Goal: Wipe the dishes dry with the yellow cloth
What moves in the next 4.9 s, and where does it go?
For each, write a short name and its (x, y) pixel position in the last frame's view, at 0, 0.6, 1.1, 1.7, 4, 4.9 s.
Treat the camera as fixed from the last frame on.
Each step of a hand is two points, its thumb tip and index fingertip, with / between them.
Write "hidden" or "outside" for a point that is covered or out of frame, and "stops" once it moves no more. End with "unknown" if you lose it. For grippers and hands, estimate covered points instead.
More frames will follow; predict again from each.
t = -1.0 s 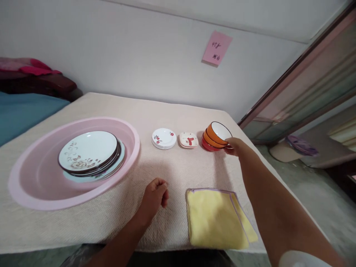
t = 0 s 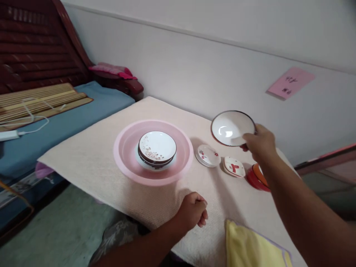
orange bowl with white inside: (233, 128) (161, 121) (156, 127) (151, 129) (159, 129) (159, 129)
orange bowl with white inside: (260, 175) (260, 175) (260, 175) (260, 175) (274, 147) (137, 125)
left hand: (207, 202)/(205, 204) (189, 198)/(189, 198) (188, 194)/(186, 197) (188, 194)/(186, 196) (202, 204)/(201, 205) (184, 195)/(182, 195)
right hand: (244, 136)/(243, 127) (170, 117)/(164, 110) (162, 124)/(158, 118) (157, 130)/(152, 125) (270, 151)/(270, 156) (140, 120)/(131, 110)

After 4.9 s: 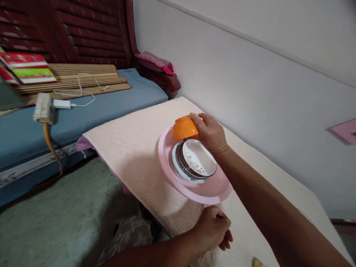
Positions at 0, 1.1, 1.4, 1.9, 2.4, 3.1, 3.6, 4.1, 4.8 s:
orange bowl with white inside: (186, 128) (176, 146) (176, 144) (178, 144) stops
stack of white saucers with red flowers: (243, 176) (243, 176) (243, 176) (243, 176) (243, 176) (239, 176) (238, 176) (237, 175) (233, 187)
left hand: (230, 223)/(228, 222) (230, 221)/(228, 221) (229, 221)/(229, 221) (230, 221)/(229, 221) (237, 223)/(232, 225) (251, 235)/(247, 236) (248, 233)/(245, 233) (248, 231)/(242, 231) (255, 238)/(248, 236)
right hand: (197, 126)/(192, 113) (186, 142)/(177, 134) (187, 141)/(179, 130) (185, 143)/(179, 129) (252, 174)/(252, 167) (251, 186)/(248, 189) (243, 182)/(243, 183) (246, 177)/(241, 177) (249, 199)/(251, 200)

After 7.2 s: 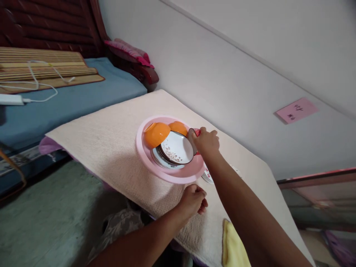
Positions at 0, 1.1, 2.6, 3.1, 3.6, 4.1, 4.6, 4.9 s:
red bowl with white inside: (194, 139) (195, 145) (194, 145) (198, 150) stops
stack of white saucers with red flowers: (207, 176) (207, 176) (207, 176) (207, 176) (210, 168) (212, 173) (215, 179) (225, 187)
left hand: (204, 193)/(204, 194) (205, 190)/(203, 191) (204, 190)/(202, 192) (211, 196)/(209, 197) (215, 197)/(214, 198) (210, 195)/(209, 196) (212, 196)/(207, 198) (216, 198)/(209, 201)
right hand: (193, 130)/(201, 131) (188, 136)/(192, 137) (191, 146)/(202, 137) (224, 182)/(224, 185) (215, 171)/(216, 173) unknown

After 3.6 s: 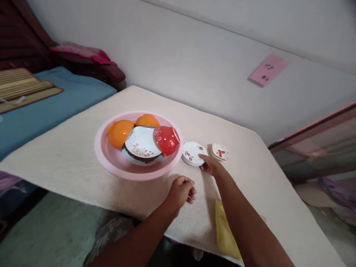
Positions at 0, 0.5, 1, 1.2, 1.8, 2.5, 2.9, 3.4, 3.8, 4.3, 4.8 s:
red bowl with white inside: (167, 140) (167, 140) (167, 140) (167, 140) (167, 140) (167, 140) (167, 140) (166, 138) (176, 134) (174, 135) (168, 136)
stack of white saucers with red flowers: (195, 154) (196, 158) (198, 163) (204, 169) (138, 165) (139, 150) (138, 147) (137, 144) (144, 140) (149, 138) (148, 138)
left hand: (193, 182)/(193, 184) (186, 182)/(186, 183) (185, 184)/(182, 187) (183, 186)/(181, 190) (122, 166)/(135, 171) (129, 150)/(132, 152) (129, 148)/(130, 149) (128, 145)/(129, 144) (137, 141)/(135, 140) (146, 138)/(143, 136) (148, 143)/(143, 140)

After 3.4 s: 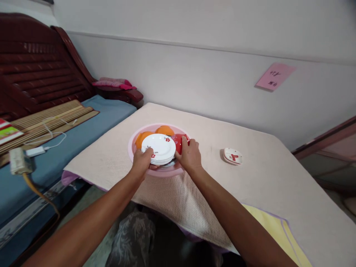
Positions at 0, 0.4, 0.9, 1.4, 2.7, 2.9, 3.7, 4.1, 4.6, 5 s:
red bowl with white inside: (181, 143) (189, 140) (188, 141) (183, 141) (181, 141) (182, 141) stops
stack of white saucers with red flowers: (159, 148) (164, 146) (168, 144) (167, 144) (167, 146) stops
stack of small square dishes with red pattern: (233, 156) (233, 156) (233, 156) (233, 156) (233, 156) (233, 156) (233, 156) (233, 156) (233, 155) (225, 163)
left hand: (154, 149)/(153, 149) (160, 146)/(157, 145) (166, 144)/(162, 143) (167, 147)/(162, 146) (167, 152)/(159, 149) (176, 161)/(172, 146) (173, 159)/(170, 147) (214, 211)/(221, 209) (220, 205)/(224, 202) (216, 201)/(220, 197)
right hand: (176, 149)/(184, 136) (188, 142)/(198, 132) (186, 144)/(196, 133) (182, 146)/(190, 135) (178, 147)/(186, 133) (180, 149)/(188, 134) (183, 149)/(190, 135) (229, 161)/(228, 161) (236, 156)/(236, 157) unknown

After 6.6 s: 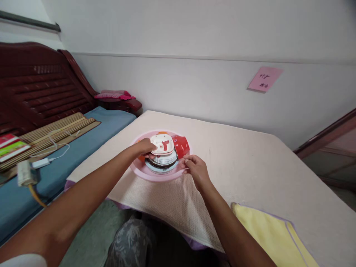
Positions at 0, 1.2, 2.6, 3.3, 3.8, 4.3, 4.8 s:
left hand: (159, 150)/(158, 152) (158, 143)/(154, 150) (228, 199)/(225, 208) (211, 184)/(209, 193) (211, 188)/(210, 200) (203, 176)/(210, 190) (196, 166)/(208, 184)
right hand: (185, 160)/(185, 158) (189, 164)/(185, 161) (218, 208)/(214, 211) (203, 196)/(201, 202) (203, 200)/(200, 209) (222, 185)/(210, 197) (272, 190)/(238, 194)

